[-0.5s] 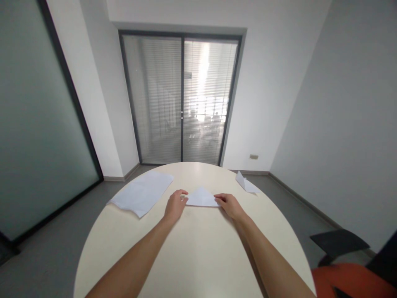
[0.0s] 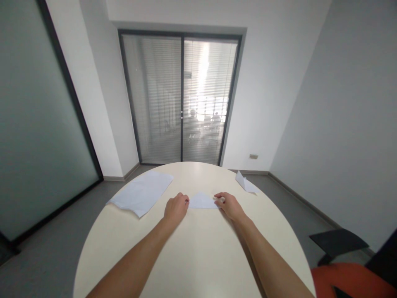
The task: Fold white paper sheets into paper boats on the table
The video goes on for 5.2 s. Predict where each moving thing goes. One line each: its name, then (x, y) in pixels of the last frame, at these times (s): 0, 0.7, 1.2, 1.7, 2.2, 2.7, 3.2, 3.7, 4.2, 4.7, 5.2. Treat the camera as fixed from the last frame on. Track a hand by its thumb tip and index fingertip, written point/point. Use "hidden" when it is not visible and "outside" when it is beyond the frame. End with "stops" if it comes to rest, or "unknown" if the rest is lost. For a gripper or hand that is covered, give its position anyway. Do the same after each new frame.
left hand: (187, 202)/(188, 202) (190, 207)/(197, 206) (197, 205)/(197, 207) (200, 211)/(203, 211) (201, 211)/(204, 207) (198, 210)/(198, 209) (194, 205)/(193, 207) (194, 204)/(193, 206) (192, 202)/(194, 202) (190, 196)/(192, 197) (187, 194)/(188, 191)
right hand: (217, 201)/(215, 198) (201, 209)/(199, 198) (204, 206)/(208, 196) (203, 209)/(201, 198) (204, 207)/(202, 197) (212, 202)/(206, 194) (214, 203)/(210, 203) (213, 202)/(211, 201) (214, 197)/(212, 198) (214, 195)/(212, 190) (211, 193)/(211, 182)

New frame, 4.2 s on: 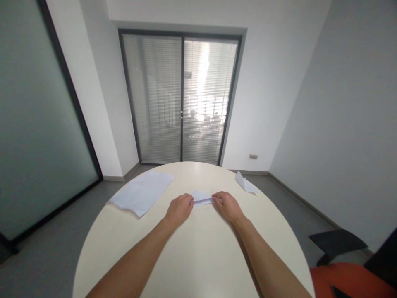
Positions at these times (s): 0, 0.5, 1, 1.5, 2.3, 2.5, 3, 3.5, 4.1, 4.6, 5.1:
folded white paper: (202, 199) (201, 198) (198, 198) (196, 202) (198, 200) (199, 204) (205, 209) (206, 210) (207, 208) stops
left hand: (193, 202)/(194, 202) (190, 196)/(192, 197) (187, 194)/(188, 191) (186, 195)/(187, 192) (192, 205)/(195, 202) (195, 209)/(197, 206) (200, 217)/(205, 212) (202, 222)/(209, 218) (204, 222)/(212, 222) stops
right hand: (214, 197)/(212, 198) (214, 195)/(212, 190) (211, 193)/(211, 182) (204, 198)/(199, 192) (199, 213)/(193, 212) (202, 206)/(197, 203) (207, 206)/(202, 200) (209, 206)/(204, 198) (209, 207)/(204, 199) (216, 211)/(215, 207) (219, 209)/(215, 203)

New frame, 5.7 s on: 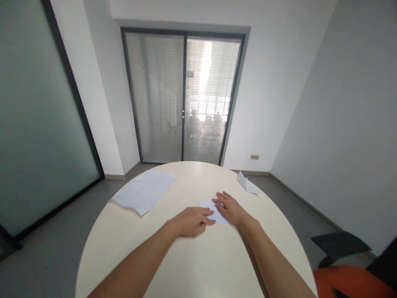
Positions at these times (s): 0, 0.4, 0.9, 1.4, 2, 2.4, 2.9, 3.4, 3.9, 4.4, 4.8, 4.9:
folded white paper: (214, 212) (209, 212) (215, 213) (210, 206) (206, 204) (207, 206) (206, 205) (205, 206) stops
left hand: (204, 225)/(218, 226) (206, 225)/(216, 228) (207, 224)/(217, 224) (207, 217)/(213, 216) (205, 217)/(206, 210) (204, 220)/(207, 210) (202, 214)/(204, 210) (201, 208)/(202, 209) (199, 205)/(201, 206) (196, 203)/(199, 198) stops
right hand: (216, 204)/(211, 201) (206, 202)/(199, 203) (222, 195)/(216, 201) (218, 201)/(215, 205) (217, 208)/(210, 205) (214, 211)/(210, 208) (214, 207)/(210, 208) (214, 206)/(208, 204) (213, 205)/(208, 205) (212, 200)/(208, 201) stops

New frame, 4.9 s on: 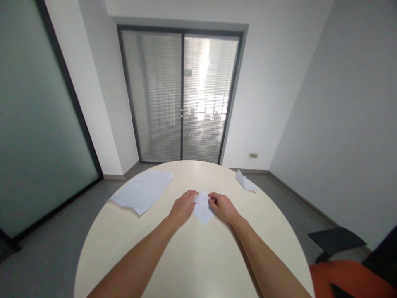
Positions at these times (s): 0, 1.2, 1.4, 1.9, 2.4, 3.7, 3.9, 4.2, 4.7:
folded white paper: (203, 207) (201, 212) (201, 213) (201, 214) (202, 213) (201, 212) (201, 212) (203, 217) (203, 217)
left hand: (193, 203)/(199, 195) (196, 205)/(202, 206) (199, 205)/(201, 205) (199, 208)/(202, 205) (199, 206)/(198, 205) (194, 204)/(198, 203) (195, 205)/(199, 203) (199, 208)/(198, 204) (199, 209)/(199, 204)
right hand: (210, 200)/(207, 199) (207, 205)/(198, 201) (207, 207)/(198, 200) (207, 209)/(200, 204) (213, 208)/(207, 209) (213, 211)/(217, 216) (213, 211)/(216, 215) (213, 208)/(215, 210) (214, 206)/(213, 207)

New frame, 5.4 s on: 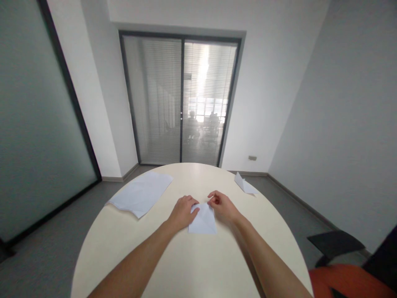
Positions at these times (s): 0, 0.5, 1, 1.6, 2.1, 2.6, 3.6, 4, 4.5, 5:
folded white paper: (203, 219) (204, 207) (205, 200) (204, 199) (203, 207) (203, 213) (205, 214) stops
left hand: (198, 208)/(199, 206) (196, 200)/(197, 201) (193, 196)/(194, 196) (192, 198)/(194, 194) (191, 208)/(196, 207) (196, 211)/(197, 211) (201, 217)/(203, 210) (200, 217)/(207, 217) (201, 219)/(206, 217) (200, 222)/(206, 219)
right hand: (208, 202)/(208, 199) (208, 204)/(209, 192) (205, 209)/(217, 185) (215, 204)/(210, 201) (217, 211)/(207, 208) (211, 211)/(205, 209) (210, 213)/(204, 204) (214, 210)/(209, 203) (213, 209)/(208, 206) (213, 210)/(202, 205)

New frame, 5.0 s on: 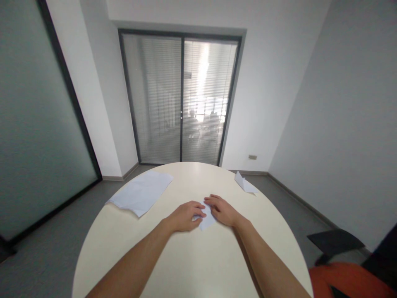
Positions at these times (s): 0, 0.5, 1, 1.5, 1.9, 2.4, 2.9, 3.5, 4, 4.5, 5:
folded white paper: (207, 215) (206, 211) (206, 211) (207, 211) (206, 209) (204, 209) (205, 209) (205, 208) (204, 204) stops
left hand: (200, 220)/(207, 218) (199, 216)/(204, 214) (200, 216)/(205, 214) (200, 216)/(205, 214) (199, 214)/(204, 212) (198, 214)/(202, 210) (202, 226)/(203, 214) (201, 223)/(204, 212) (198, 215)/(202, 209) (196, 206)/(199, 205) (193, 204)/(200, 196)
right hand: (213, 209)/(202, 204) (209, 207)/(204, 203) (213, 211)/(209, 204) (213, 210)/(209, 204) (216, 209)/(209, 209) (217, 210)/(209, 211) (215, 211)/(209, 210) (211, 217)/(208, 209) (210, 207)/(211, 212) (212, 202)/(215, 210) (212, 201)/(211, 204)

